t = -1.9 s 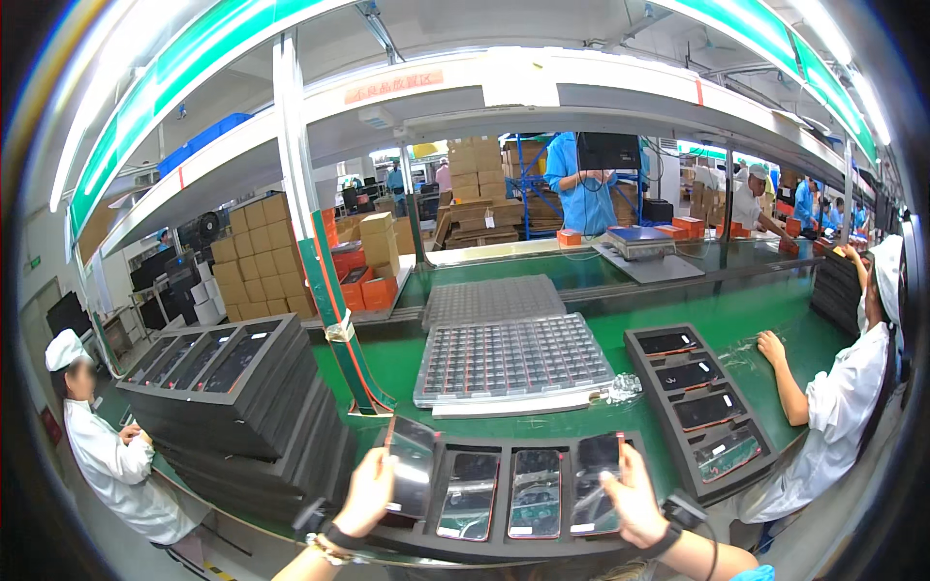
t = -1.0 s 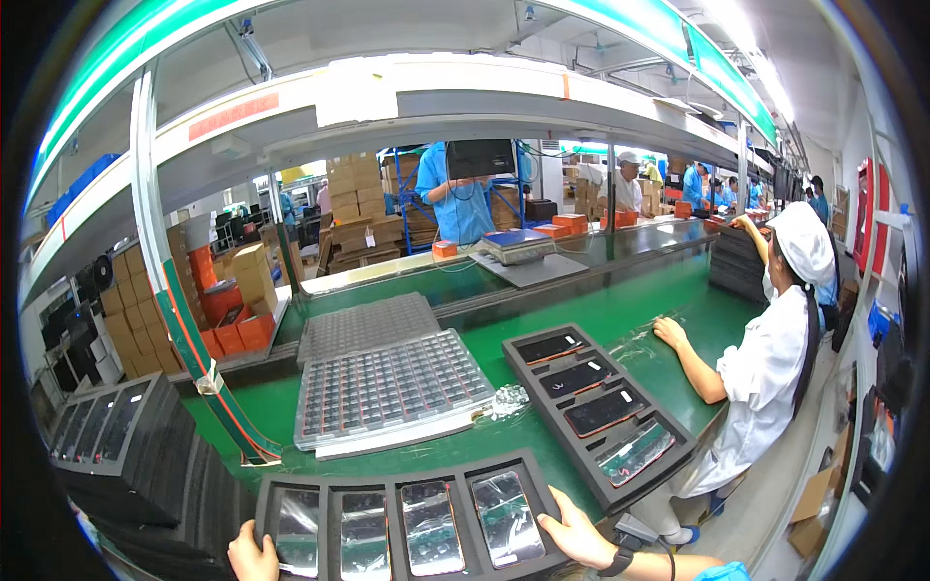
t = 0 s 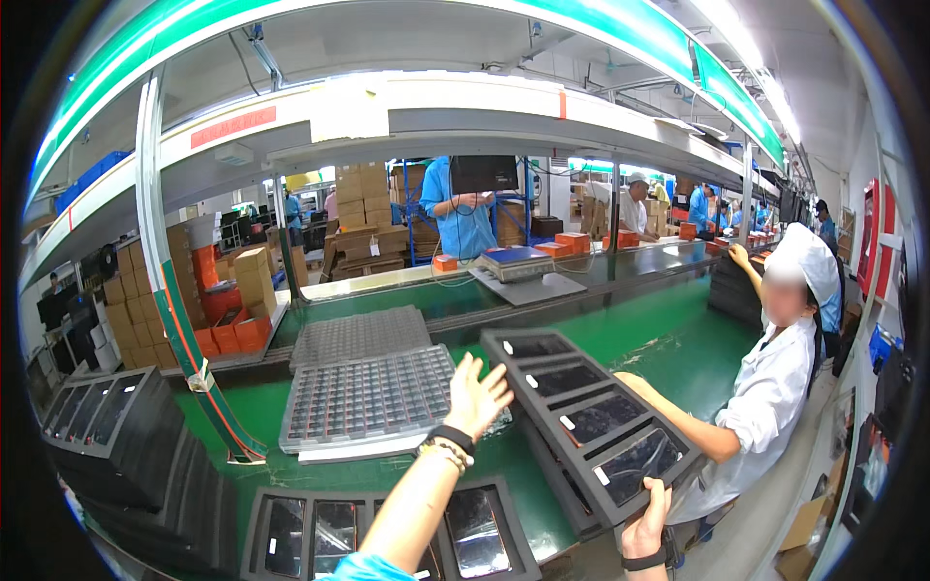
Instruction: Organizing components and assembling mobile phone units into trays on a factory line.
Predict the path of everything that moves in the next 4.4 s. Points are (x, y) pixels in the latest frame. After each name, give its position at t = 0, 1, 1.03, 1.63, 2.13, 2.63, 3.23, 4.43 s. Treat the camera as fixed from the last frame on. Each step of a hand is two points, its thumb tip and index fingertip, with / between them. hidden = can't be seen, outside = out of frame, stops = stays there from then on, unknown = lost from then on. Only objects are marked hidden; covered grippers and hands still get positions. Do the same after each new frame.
black foam tray with four slots: (584, 413) (565, 409) stops
black phone with orange edges: (535, 347) (546, 363) (546, 363) (546, 363) hidden hidden hidden hidden
black phone with orange edges: (638, 465) (568, 473) (568, 473) (568, 473) hidden hidden hidden hidden
bunch of orange-edged phones: (283, 536) (292, 533) (292, 534) (296, 533) (330, 532) (351, 528) (350, 524) (345, 539)
left hand: (467, 354)/(482, 360) (292, 551)/(277, 529) (294, 555)/(277, 531) (308, 527)/(284, 512) (345, 533)/(317, 511) (368, 532)/(329, 509) (366, 507)/(339, 496) (347, 525)/(341, 515)
right hand: (651, 481)/(652, 476) (528, 568)/(534, 548) (520, 564)/(525, 545) (517, 538)/(515, 525) (515, 536)/(510, 521) (520, 540)/(513, 525) (481, 452)/(482, 450) (485, 444)/(482, 454)

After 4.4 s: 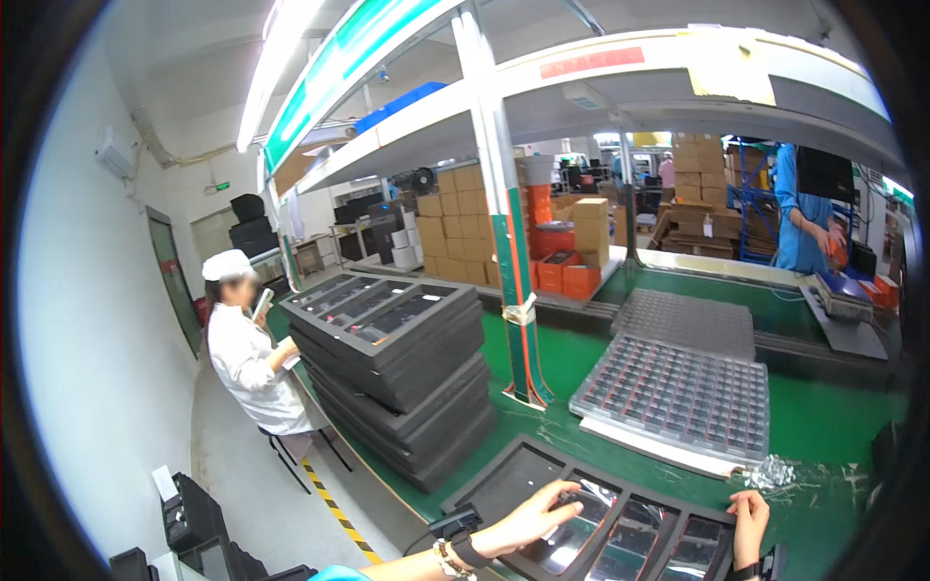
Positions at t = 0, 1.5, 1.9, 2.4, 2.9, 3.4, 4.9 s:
bunch of orange-edged phones: (570, 523) (632, 553) (649, 550) (682, 552) (648, 545) (625, 537) (620, 536)
black phone with orange edges: (697, 552) (697, 552) (697, 552) (694, 554) (689, 556) (685, 558) (640, 514)
left hand: (580, 508)/(580, 493) (640, 555)/(627, 569) (654, 549)/(645, 559) (691, 551)/(687, 559) (656, 550)/(650, 559) (629, 555)/(603, 563) (578, 551)/(613, 528)
right hand: (743, 495)/(734, 504) (731, 501)/(724, 505) (729, 501)/(723, 502) (701, 544)/(709, 532) (691, 539)/(695, 532) (724, 502)/(720, 523) (664, 517)/(650, 515)

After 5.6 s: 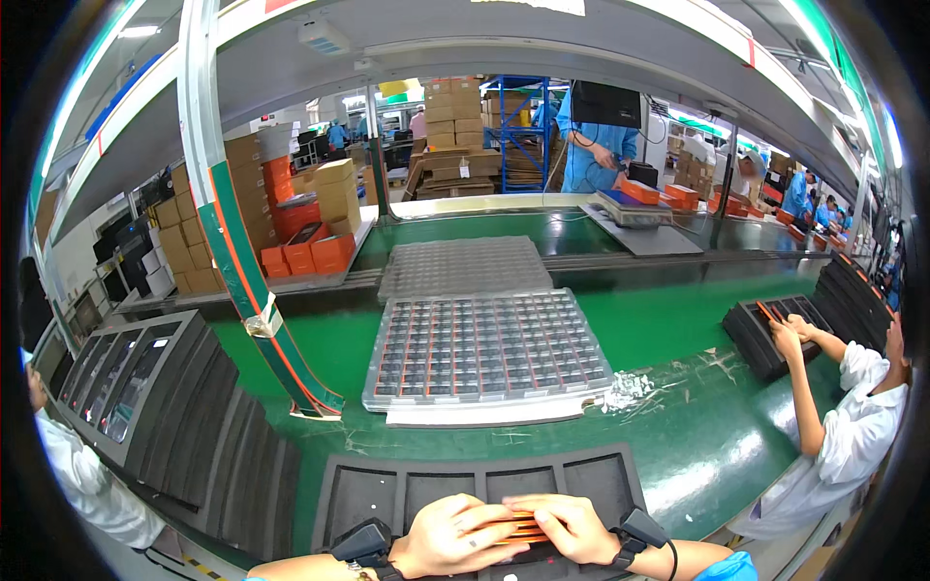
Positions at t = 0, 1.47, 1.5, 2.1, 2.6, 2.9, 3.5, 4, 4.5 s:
bunch of orange-edged phones: (516, 527) (542, 532) (540, 531) hidden hidden hidden hidden hidden hidden
small SIM card trays: hidden hidden hidden hidden hidden hidden (478, 305) (456, 307) (471, 303)
left hand: (515, 546)/(519, 523) (510, 568)/(526, 534) (510, 570)/(528, 536) (514, 562)/(527, 527) stops
right hand: (535, 513)/(513, 503) (489, 339)/(480, 330) (489, 336)/(480, 326) (474, 325)/(474, 324) (478, 314)/(479, 313) (476, 320)/(477, 317) (482, 301)/(482, 298) (460, 309)/(458, 304) (474, 307)/(476, 305)

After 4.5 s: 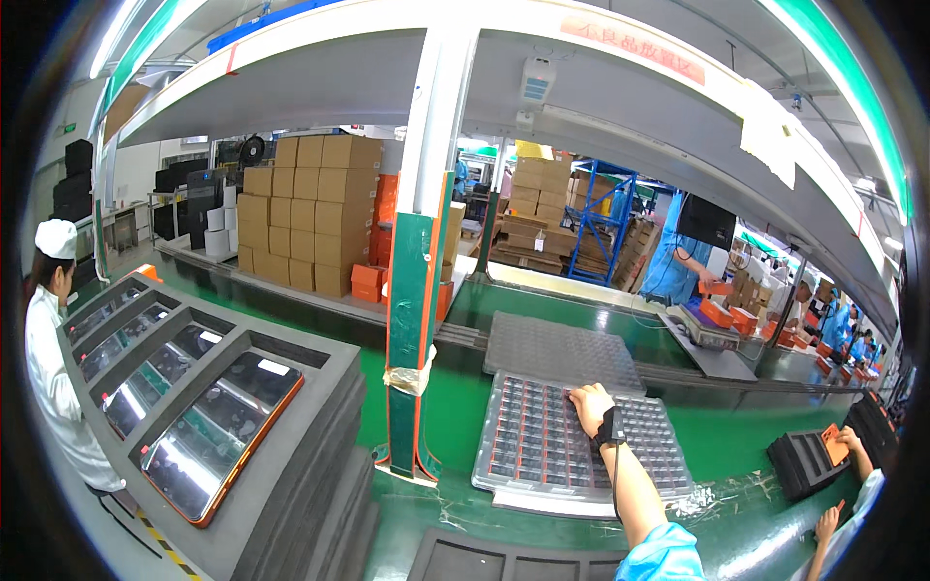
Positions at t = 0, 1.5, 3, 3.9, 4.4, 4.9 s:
small SIM card trays: (570, 394) outside hidden hidden hidden hidden
right hand: (573, 398)/(573, 396) outside outside outside outside outside

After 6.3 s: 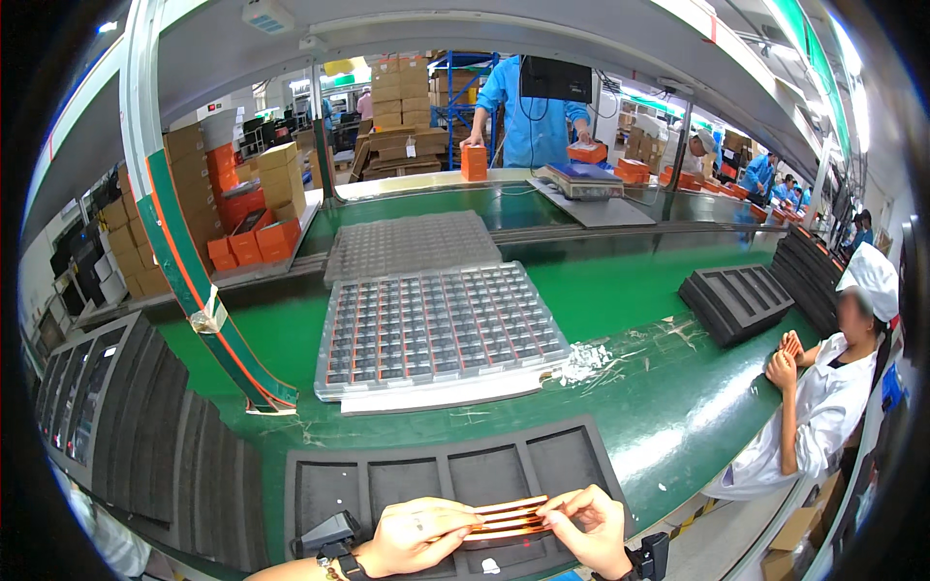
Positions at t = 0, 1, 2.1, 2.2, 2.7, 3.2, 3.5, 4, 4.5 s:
bunch of orange-edged phones: (507, 520) (510, 520) (482, 529) (493, 527) (508, 521) (509, 522) (508, 522) (506, 519) (493, 537)
right hand: (550, 517)/(563, 515) (536, 540)/(541, 508) (489, 546)/(496, 528) (510, 532)/(516, 520) (552, 517)/(553, 515) (547, 523)/(551, 522) (544, 535)/(549, 519) (531, 544)/(542, 523) (479, 543)/(489, 531)

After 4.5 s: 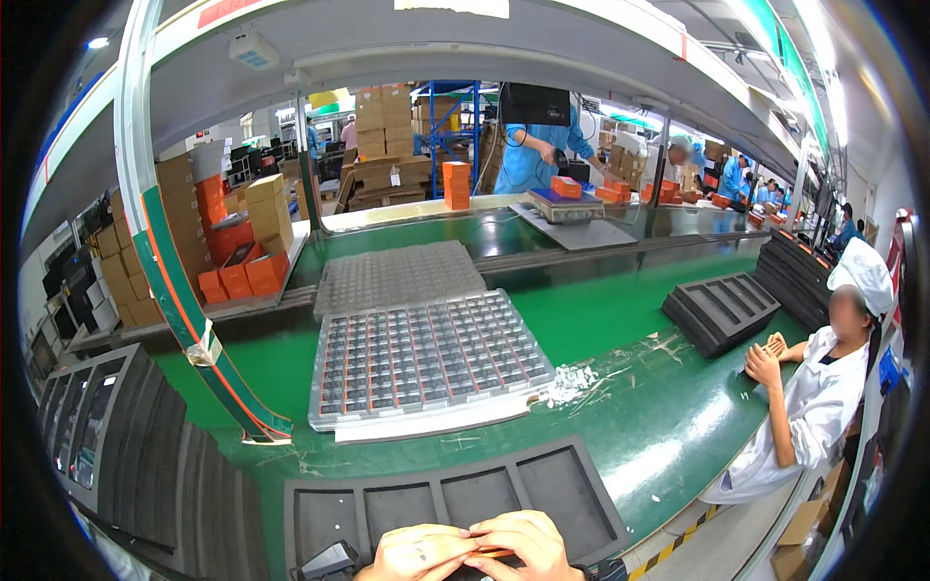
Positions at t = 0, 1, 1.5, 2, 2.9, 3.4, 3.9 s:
bunch of orange-edged phones: (487, 552) (503, 538) (505, 537) (502, 539) (460, 506) (422, 540) (387, 543)
right hand: (473, 558)/(482, 546) (549, 537)/(554, 535) (551, 539)/(556, 539) (526, 564)/(537, 546) (484, 550)/(498, 500) (509, 540)/(514, 504) (518, 543)/(526, 500)

